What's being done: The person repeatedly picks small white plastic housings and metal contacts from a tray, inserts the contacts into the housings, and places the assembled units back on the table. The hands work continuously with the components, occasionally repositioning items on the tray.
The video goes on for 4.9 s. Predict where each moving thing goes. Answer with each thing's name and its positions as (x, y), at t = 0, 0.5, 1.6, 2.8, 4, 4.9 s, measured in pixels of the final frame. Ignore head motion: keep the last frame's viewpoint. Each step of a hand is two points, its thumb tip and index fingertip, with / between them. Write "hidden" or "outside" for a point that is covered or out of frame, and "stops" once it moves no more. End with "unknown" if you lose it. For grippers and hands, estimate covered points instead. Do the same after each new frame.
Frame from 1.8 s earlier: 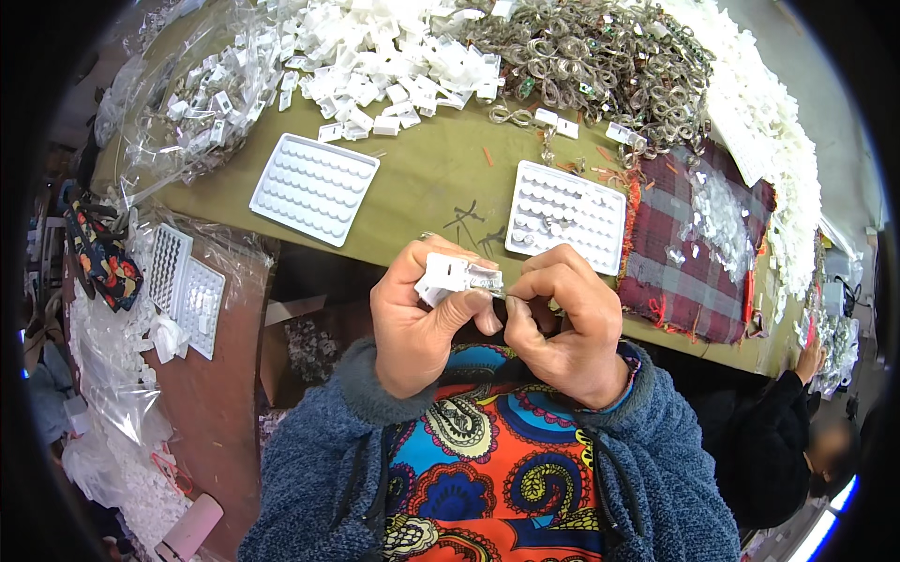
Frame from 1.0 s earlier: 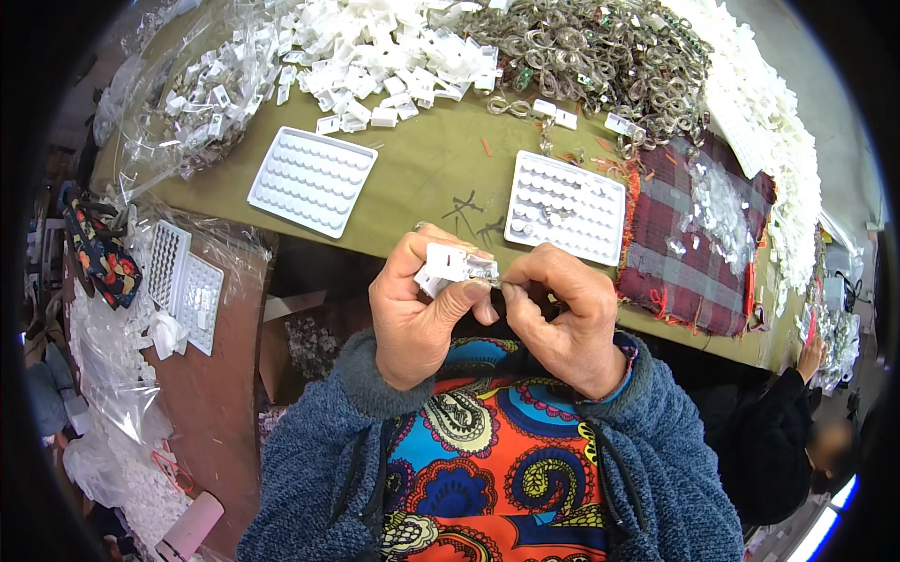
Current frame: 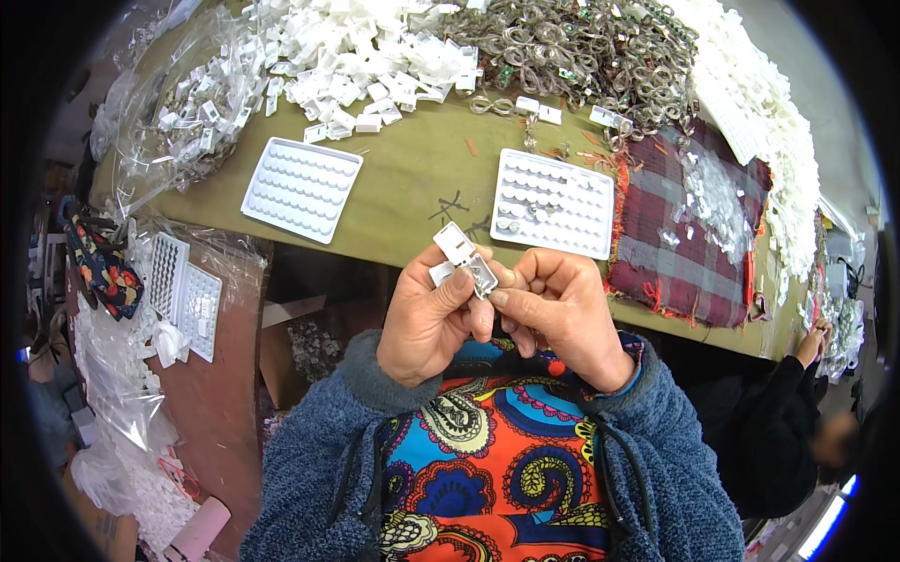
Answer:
white hinged plastic housing: (467, 260) (471, 255) (490, 241) (500, 266) (481, 249) (497, 253)
coiled wire with small circuit board: (503, 309) hidden hidden (515, 295) (508, 278) (507, 297)
left hand: (456, 268)/(483, 248) (462, 266)/(478, 250) (478, 256)/(488, 242) (482, 275)/(501, 259) (472, 260)/(486, 249) (493, 280)/(504, 267)
right hand: (492, 292)/(505, 299) (523, 267)/(526, 251) (573, 224)/(582, 215) (521, 282)/(514, 256) (558, 226)/(557, 202) (524, 289)/(509, 265)

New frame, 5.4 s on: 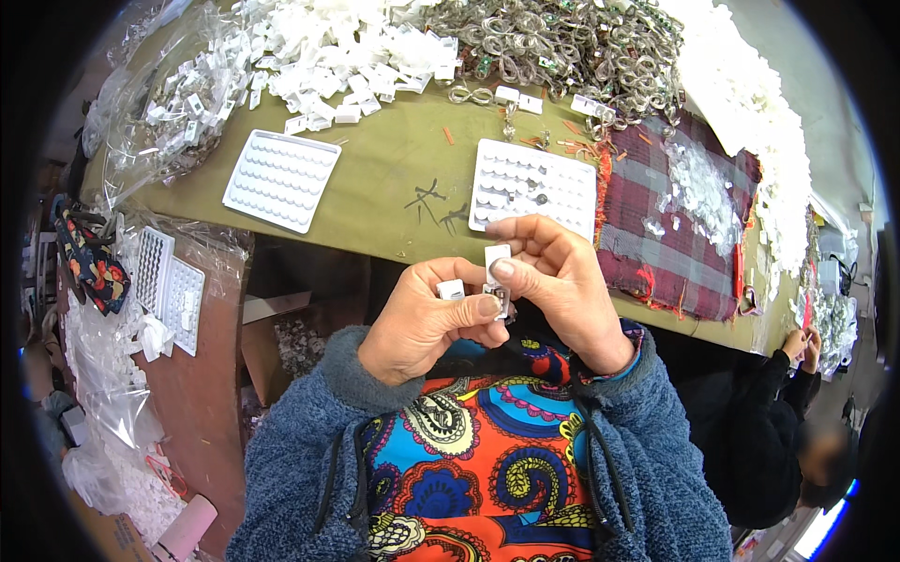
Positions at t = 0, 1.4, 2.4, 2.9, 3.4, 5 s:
white hinged plastic housing: (498, 278) (515, 285) (517, 289) (522, 282) (486, 289) (424, 271)
closed white plastic housing: (450, 291) (489, 276) (492, 280) (482, 274) (439, 278) (396, 254)
coiled wire with small circuit board: (508, 312) (538, 301) (540, 302) hidden hidden hidden
left hand: (490, 295)/(497, 288) (508, 280)/(509, 263) (510, 284)/(514, 273) (503, 275)/(523, 259) (467, 282)/(489, 269) (429, 241)/(448, 244)
right hand: (493, 260)/(494, 242) (582, 276)/(598, 258) (645, 249)/(652, 242) (582, 285)/(589, 278) (516, 291)/(518, 283) (444, 69)/(464, 61)

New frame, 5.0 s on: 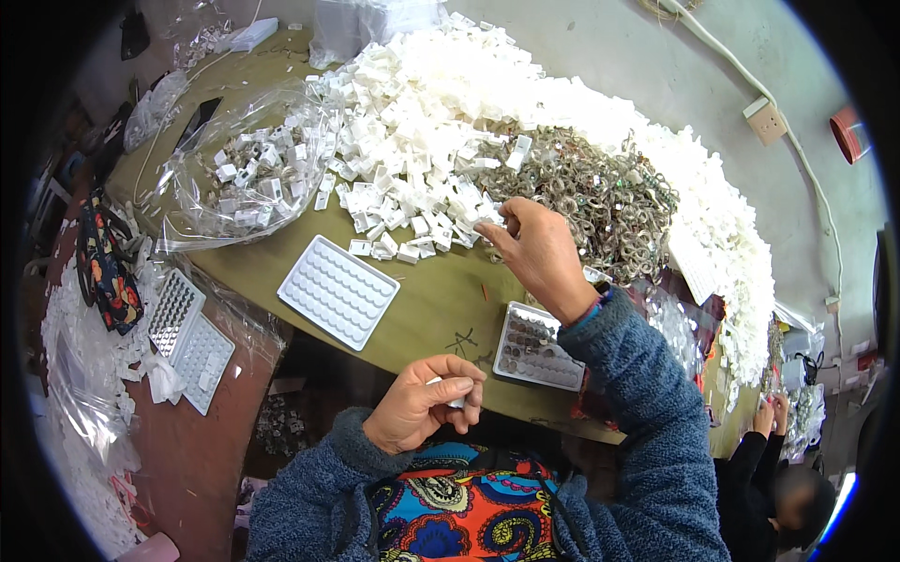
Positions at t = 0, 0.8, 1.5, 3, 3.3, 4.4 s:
closed white plastic housing: (435, 382) (428, 360) (449, 377) (435, 398) (433, 402) (442, 409)
white hinged plastic housing: hidden (463, 351) (486, 372) (466, 385) (472, 390) (469, 407)
coiled wire with small circuit board: (532, 285) (532, 285) (532, 285) (522, 403) (485, 414) (484, 428)
handful of white plastic housings: (482, 215) (426, 281) stops
left hand: (463, 377)/(477, 381) (456, 348)/(473, 343) (485, 385)/(499, 367) (471, 398)/(477, 382) (478, 408)/(472, 389) (476, 433)/(469, 410)
right hand: (491, 229)/(506, 223) (482, 385)/(482, 365) (553, 296)/(555, 287) (530, 398)/(527, 371) (491, 412)/(492, 408) (488, 440)/(494, 426)

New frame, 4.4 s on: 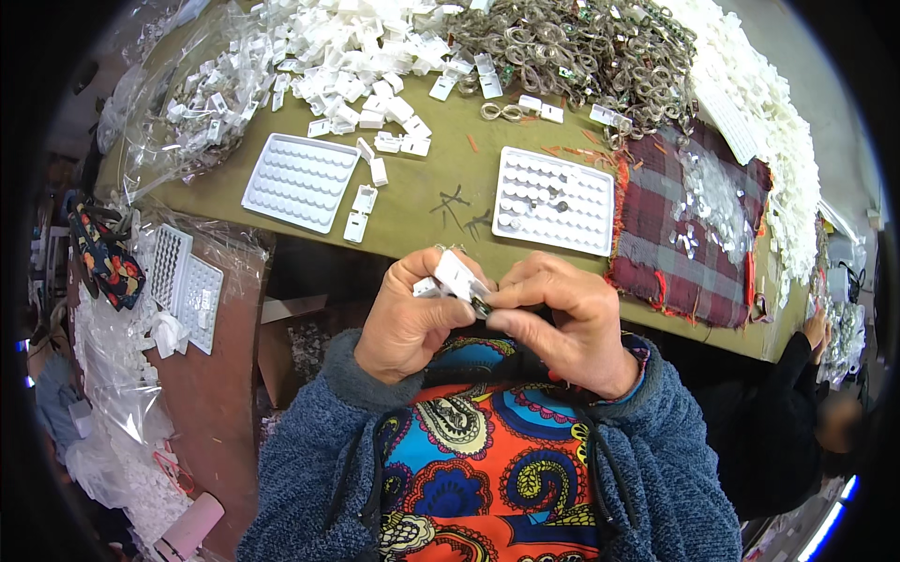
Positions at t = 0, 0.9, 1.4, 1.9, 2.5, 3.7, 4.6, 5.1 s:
white hinged plastic housing: hidden hidden hidden hidden hidden hidden (470, 296) (465, 269)
closed white plastic housing: (426, 288) (415, 291) (441, 326) (418, 299) (426, 301) (424, 302) (448, 304) (443, 278)
white hinged plastic housing: (461, 281) (453, 270) (480, 306) (458, 280) (465, 283) (463, 277) (506, 276) (501, 256)
coiled wire with small circuit board: (482, 308) (495, 292) (502, 297) (498, 309) (506, 319) (497, 296) (500, 295) (510, 279)
left hand: (474, 315)/(461, 285) (480, 290)/(474, 265) (490, 301)/(490, 276) (481, 295)/(471, 269) (488, 297)/(479, 276) (485, 292)/(474, 273) (498, 303)/(502, 284) (492, 277)/(496, 264)
right hand: (488, 322)/(492, 303) (494, 303)/(494, 274) (508, 305)/(518, 294) (499, 304)/(500, 296) (506, 302)/(504, 302) (499, 292)/(506, 286) (509, 299)/(520, 292) (564, 216)/(568, 204)

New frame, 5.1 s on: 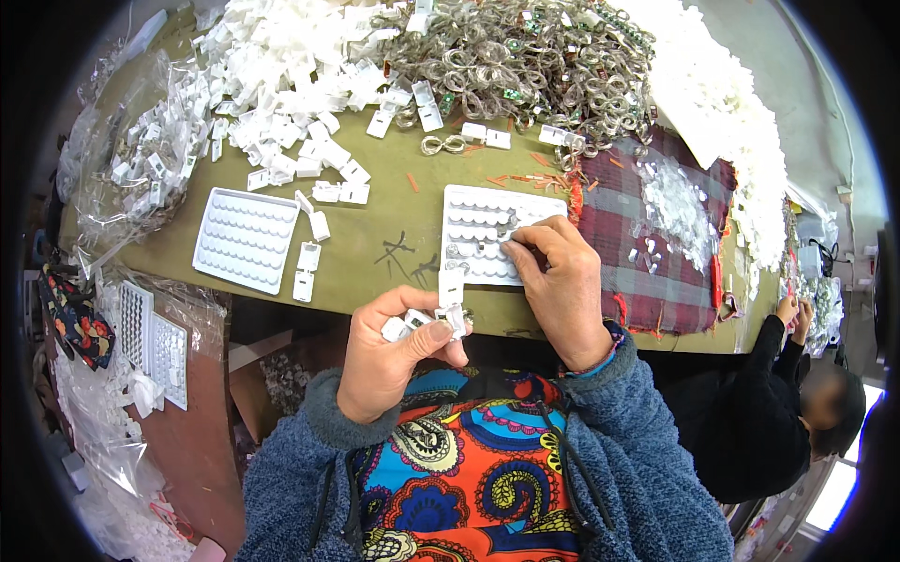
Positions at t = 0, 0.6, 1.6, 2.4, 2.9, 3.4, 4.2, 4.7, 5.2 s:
white hinged plastic housing: (416, 319) (410, 309) (413, 325) (383, 310) (396, 310) (392, 323) hidden hidden hidden
closed white plastic housing: (395, 330) (390, 320) (392, 335) (365, 321) (377, 324) (373, 333) (408, 339) (455, 328) (473, 324)
white hinged plastic housing: (451, 302) (443, 290) (434, 293) (408, 296) (427, 289) (420, 290) (454, 337) (490, 332) (502, 337)
coiled wire with small circuit board: (463, 323) (461, 312) hidden (439, 308) (444, 315) (438, 332) (460, 384) (494, 377) (524, 339)
left hand: (443, 325)/(447, 309) (429, 310)/(436, 297) (438, 324)/(445, 306) (409, 309)/(417, 301) (413, 310)/(427, 290) (411, 317)/(422, 299) (430, 332)/(454, 324) (483, 311)/(481, 326) (491, 320)/(493, 321)
right hand: (516, 246)/(520, 234) (496, 255)/(482, 238) (446, 345)/(438, 313) (484, 257)/(470, 238) (457, 314)/(459, 297) (444, 332)/(431, 314) (458, 361)/(456, 328) (499, 363)/(509, 334) (624, 267)/(629, 258)

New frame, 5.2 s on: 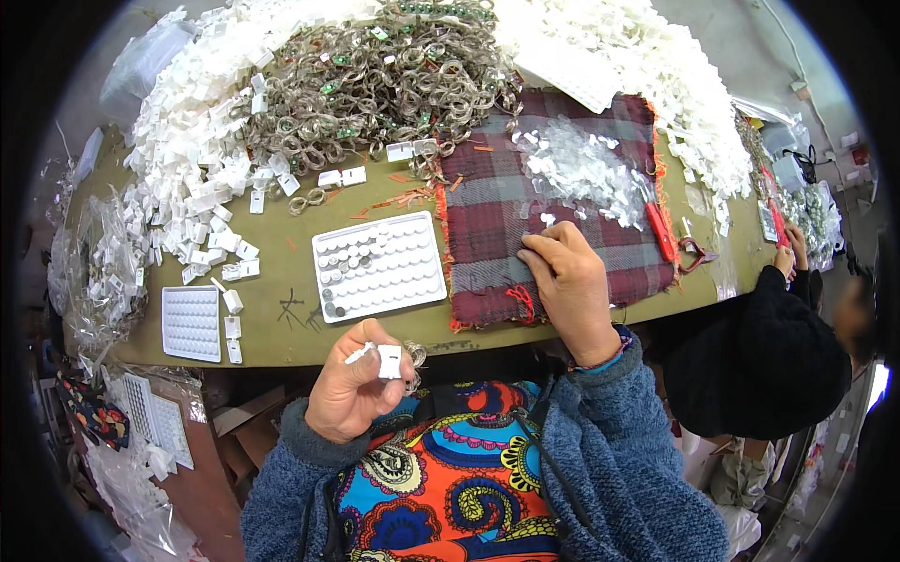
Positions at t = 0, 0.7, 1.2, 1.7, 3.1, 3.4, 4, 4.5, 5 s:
closed white plastic housing: (357, 355) (343, 369) (308, 379) (324, 370) (62, 355) hidden hidden hidden hidden
white hinged plastic housing: (390, 361) (381, 369) (349, 368) (368, 356) (70, 321) hidden hidden hidden hidden
white hinged plastic housing: (233, 339) (233, 339) (233, 339) (233, 339) (233, 339) (233, 339) (252, 322) (343, 351) (315, 346)
coiled wire with small circuit board: (413, 358) (396, 391) hidden hidden hidden hidden hidden hidden hidden
left hand: (367, 349)/(384, 348) (363, 358)/(380, 351) (327, 366)/(347, 344) (347, 355)/(362, 336) (60, 330)/(64, 312) (141, 262)/(134, 247) (262, 337)/(252, 345) (331, 360)/(325, 357) (329, 354)/(334, 332)
right hand: (531, 252)/(534, 241) (536, 247)/(534, 242) (368, 358)/(358, 357) (372, 349)/(368, 343) (432, 304)/(424, 298) (434, 303)/(427, 293) (401, 330)/(387, 324) (369, 356)/(363, 344) (337, 359)/(331, 344)

